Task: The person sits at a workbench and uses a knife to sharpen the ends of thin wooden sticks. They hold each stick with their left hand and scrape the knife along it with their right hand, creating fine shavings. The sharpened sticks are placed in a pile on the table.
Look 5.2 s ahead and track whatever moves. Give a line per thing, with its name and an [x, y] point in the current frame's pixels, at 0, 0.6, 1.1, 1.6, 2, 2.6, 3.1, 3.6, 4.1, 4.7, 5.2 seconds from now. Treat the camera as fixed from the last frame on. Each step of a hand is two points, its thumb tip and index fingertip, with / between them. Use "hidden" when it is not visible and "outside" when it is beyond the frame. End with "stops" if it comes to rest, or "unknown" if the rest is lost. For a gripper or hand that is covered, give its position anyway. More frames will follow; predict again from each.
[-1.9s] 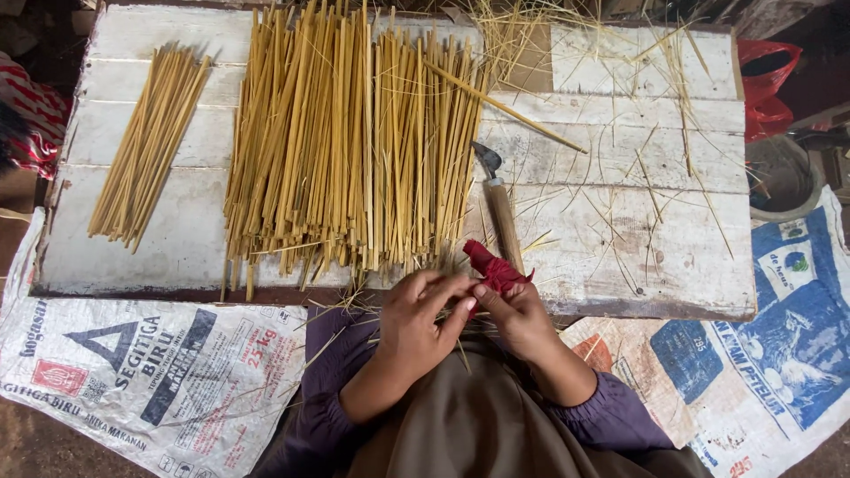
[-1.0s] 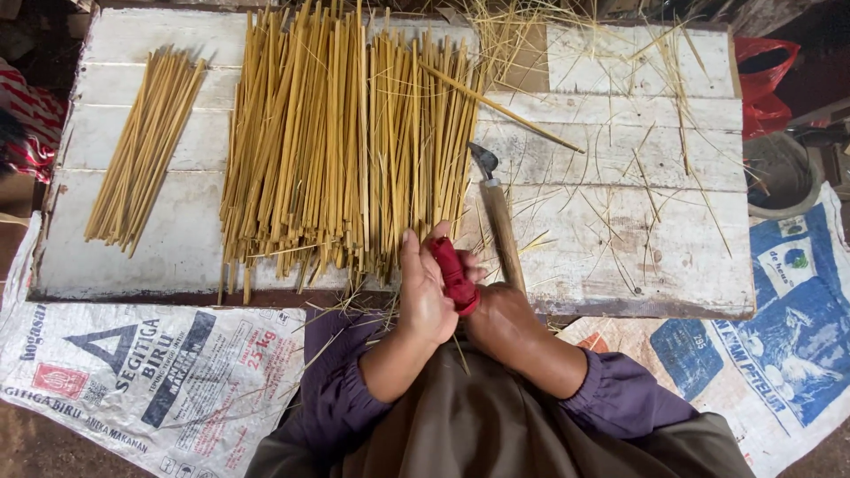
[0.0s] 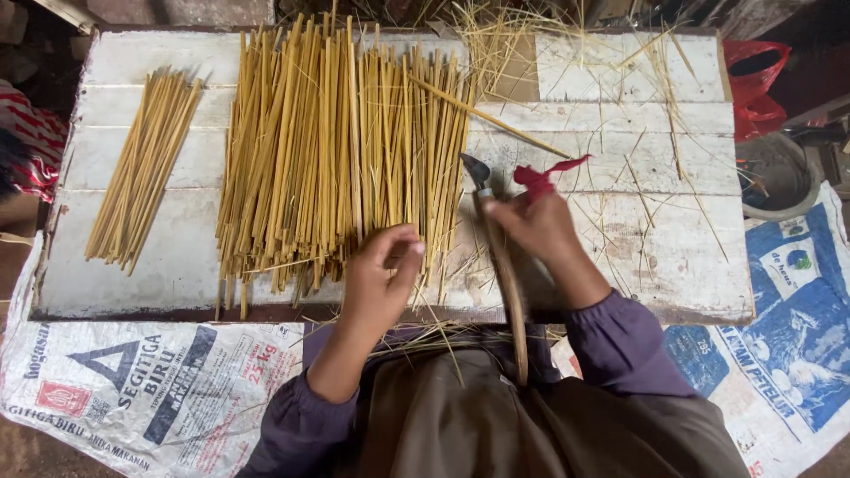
knife with long wooden handle: [505, 266] [589, 321] [587, 355] [585, 336] [519, 358] [491, 369] [522, 346] [567, 306] [499, 362] [531, 344] [525, 343]
thin bamboo stick: [491, 121] [494, 132] [456, 99] [497, 283] [472, 275] [468, 270] [463, 270] [484, 271] [471, 263] [476, 274] [474, 270]
left hand: [420, 255]/[416, 233] [486, 121]/[476, 120] [460, 150]/[446, 124] [424, 338]/[424, 322] [415, 337]/[418, 333] [426, 326]/[432, 320] [427, 330]/[432, 324] [438, 329]/[441, 321] [429, 321]/[431, 312] [422, 333]/[434, 329] [429, 326]/[432, 318]
right hand: [487, 217]/[509, 219] [590, 240]/[579, 283] [580, 287]/[569, 259] [571, 247]/[549, 232] [468, 293]/[450, 269] [441, 317]/[422, 288] [477, 283]/[460, 234] [539, 226]/[524, 200] [452, 308]/[430, 276] [488, 279]/[464, 251] [479, 285]/[456, 256]

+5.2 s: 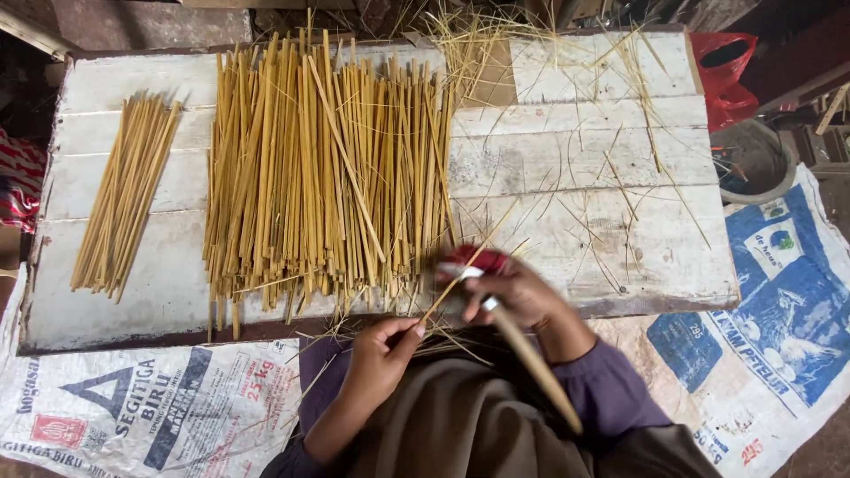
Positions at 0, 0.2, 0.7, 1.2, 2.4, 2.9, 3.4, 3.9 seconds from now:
knife with long wooden handle: [518, 340] [595, 283] [511, 350] [574, 278] [478, 359] [477, 350] [478, 355] [473, 348]
thin bamboo stick: [462, 272] [461, 282] [482, 252] [458, 270] [458, 271] [457, 264] [459, 265] [451, 261]
left hand: [422, 331]/[425, 323] [413, 345]/[416, 338] [431, 326]/[430, 322] [413, 344]/[413, 337] [415, 322]/[414, 322] [417, 309]/[417, 306] [414, 312]/[412, 303] [408, 307]/[408, 298]
right hand: [467, 287]/[444, 260] [575, 205]/[557, 174] [454, 303]/[433, 293] [547, 197]/[534, 170] [433, 317]/[419, 303] [428, 307]/[416, 296] [426, 311]/[417, 302] [428, 306]/[411, 285]

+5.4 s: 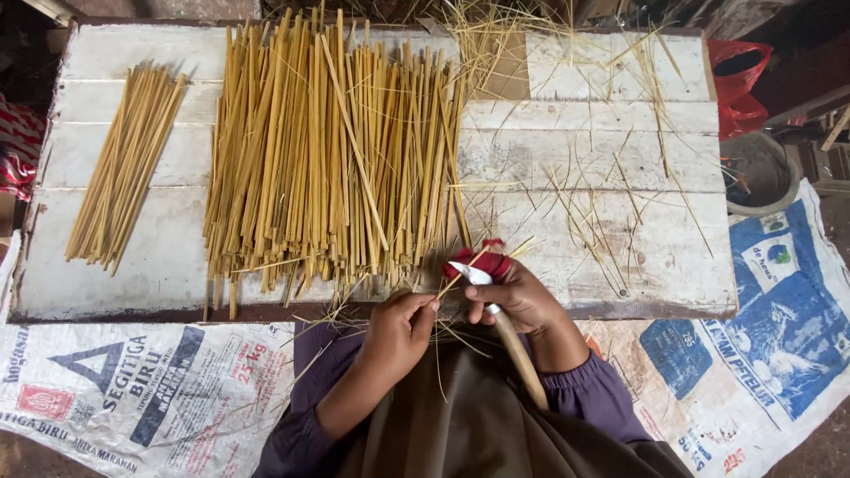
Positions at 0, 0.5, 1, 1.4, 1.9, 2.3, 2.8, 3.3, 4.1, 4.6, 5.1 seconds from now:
knife with long wooden handle: [506, 331] [551, 317] [504, 323] [536, 323] [515, 328] [483, 348] [507, 335] [557, 290] [556, 297] [548, 295] [545, 308]
thin bamboo stick: [428, 305] [342, 242] [400, 278] [457, 276] [448, 276] [456, 271] [454, 276] [451, 284] [446, 297] [449, 291] [449, 288]
left hand: [435, 304]/[436, 299] [346, 250]/[368, 230] [402, 286]/[406, 276] [424, 310]/[398, 248] [416, 312]/[421, 308] [420, 312]/[420, 305] [422, 317]/[424, 316] [419, 322]/[423, 320] [413, 338]/[425, 332] [414, 331]/[426, 332] [414, 331]/[418, 325]
right hand: [467, 296]/[453, 268] [545, 266]/[534, 241] [480, 255]/[465, 234] [508, 257]/[498, 247] [476, 256]/[458, 246] [439, 302]/[426, 290] [460, 275]/[431, 252] [525, 213]/[505, 200] [528, 219]/[510, 205] [513, 219]/[491, 206] [513, 235]/[491, 216]

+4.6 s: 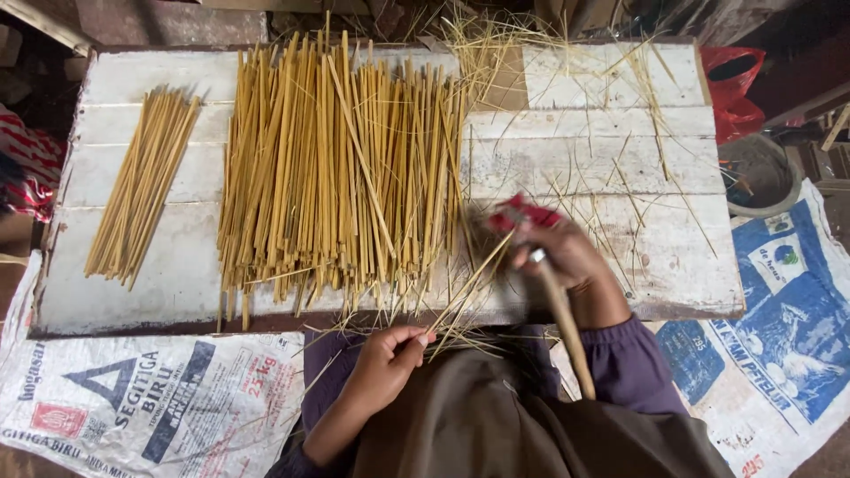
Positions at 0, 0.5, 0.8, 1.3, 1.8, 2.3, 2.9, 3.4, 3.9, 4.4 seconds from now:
knife with long wooden handle: [556, 299] [553, 311] [488, 364] [494, 357] [508, 343] [512, 337] [547, 322] [562, 329] [575, 327] [567, 305]
thin bamboo stick: [458, 297] [458, 295] [448, 296] [458, 287] [457, 287] [459, 283] [458, 289] [391, 286] [487, 282] [475, 282]
left hand: [425, 337]/[436, 338] [425, 337]/[429, 332] [426, 327]/[427, 327] [426, 323]/[425, 324] [422, 327]/[421, 329] [421, 322]/[417, 326] [417, 326]/[414, 332] [434, 274]/[435, 268] [406, 334]/[421, 320] [422, 339]/[425, 334]
right hand: [519, 225]/[497, 213] [519, 240]/[497, 222] [442, 324]/[425, 309] [451, 313]/[432, 296] [467, 294]/[449, 273] [472, 284]/[453, 256] [513, 257]/[495, 246] [592, 230]/[518, 231] [553, 252]/[532, 240] [536, 234]/[526, 226]

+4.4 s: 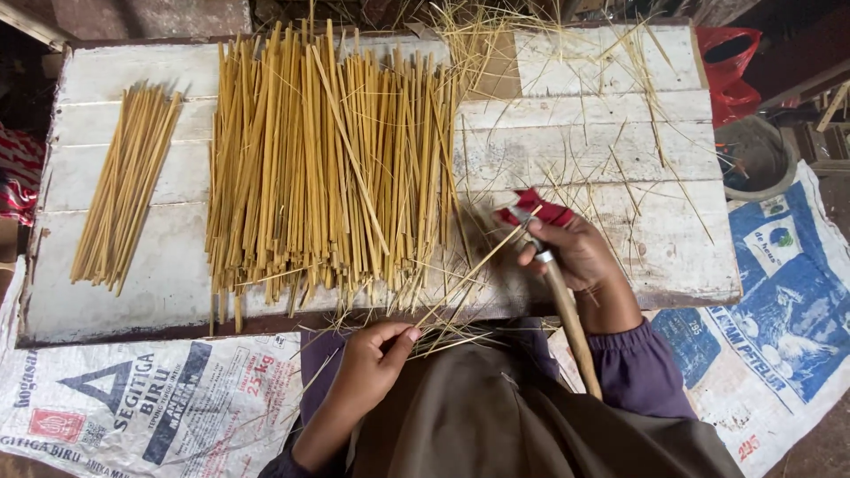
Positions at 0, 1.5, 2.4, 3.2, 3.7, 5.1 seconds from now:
knife with long wooden handle: [562, 299] [496, 343] [574, 288] [526, 316] [516, 313] [435, 291]
thin bamboo stick: [469, 276] [460, 272] [448, 287] [447, 264] [433, 280] [147, 194]
left hand: [416, 335]/[420, 330] [418, 328]/[421, 328] [398, 345]/[398, 349] [392, 329]/[394, 328] [369, 342]/[371, 342] [196, 169]/[188, 174]
right hand: [531, 227]/[520, 219] [456, 296]/[433, 273] [551, 207]/[533, 192] [492, 247]/[478, 211] [474, 256]/[450, 240] [398, 227]/[375, 211]

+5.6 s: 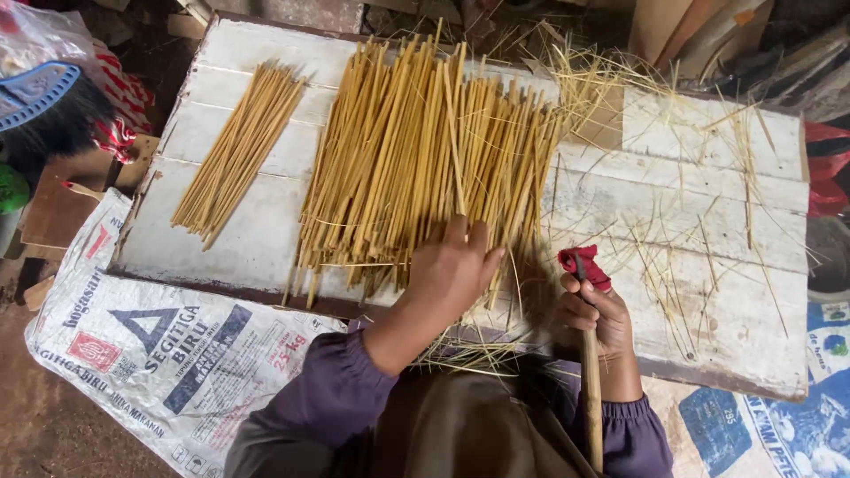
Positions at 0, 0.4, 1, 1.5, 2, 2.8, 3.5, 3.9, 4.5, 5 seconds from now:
knife with long wooden handle: [590, 361] [606, 378] [578, 385] [567, 394] [582, 386] [538, 402] [614, 369] [559, 386] [611, 375] [621, 376]
pale flat bamboo stick: [454, 157] [477, 166] [523, 292] [521, 299] [510, 311] [526, 304] [515, 316] [519, 303] [514, 315] [522, 320]
left hand: [507, 252]/[479, 231] [469, 254]/[468, 249] [477, 354]/[478, 344] [480, 357]/[481, 351] [477, 355]/[479, 346] [480, 355]/[482, 350] [472, 363]/[471, 356] [469, 348]/[472, 338] [459, 360]/[459, 353] [466, 359]/[466, 352]
right hand: [584, 287]/[575, 265] [594, 294]/[575, 272] [539, 308]/[514, 288] [527, 329]/[502, 294] [543, 313]/[519, 289] [499, 354]/[483, 340] [584, 295]/[562, 272] [525, 322]/[503, 291] [582, 303]/[561, 279] [591, 299]/[572, 279]

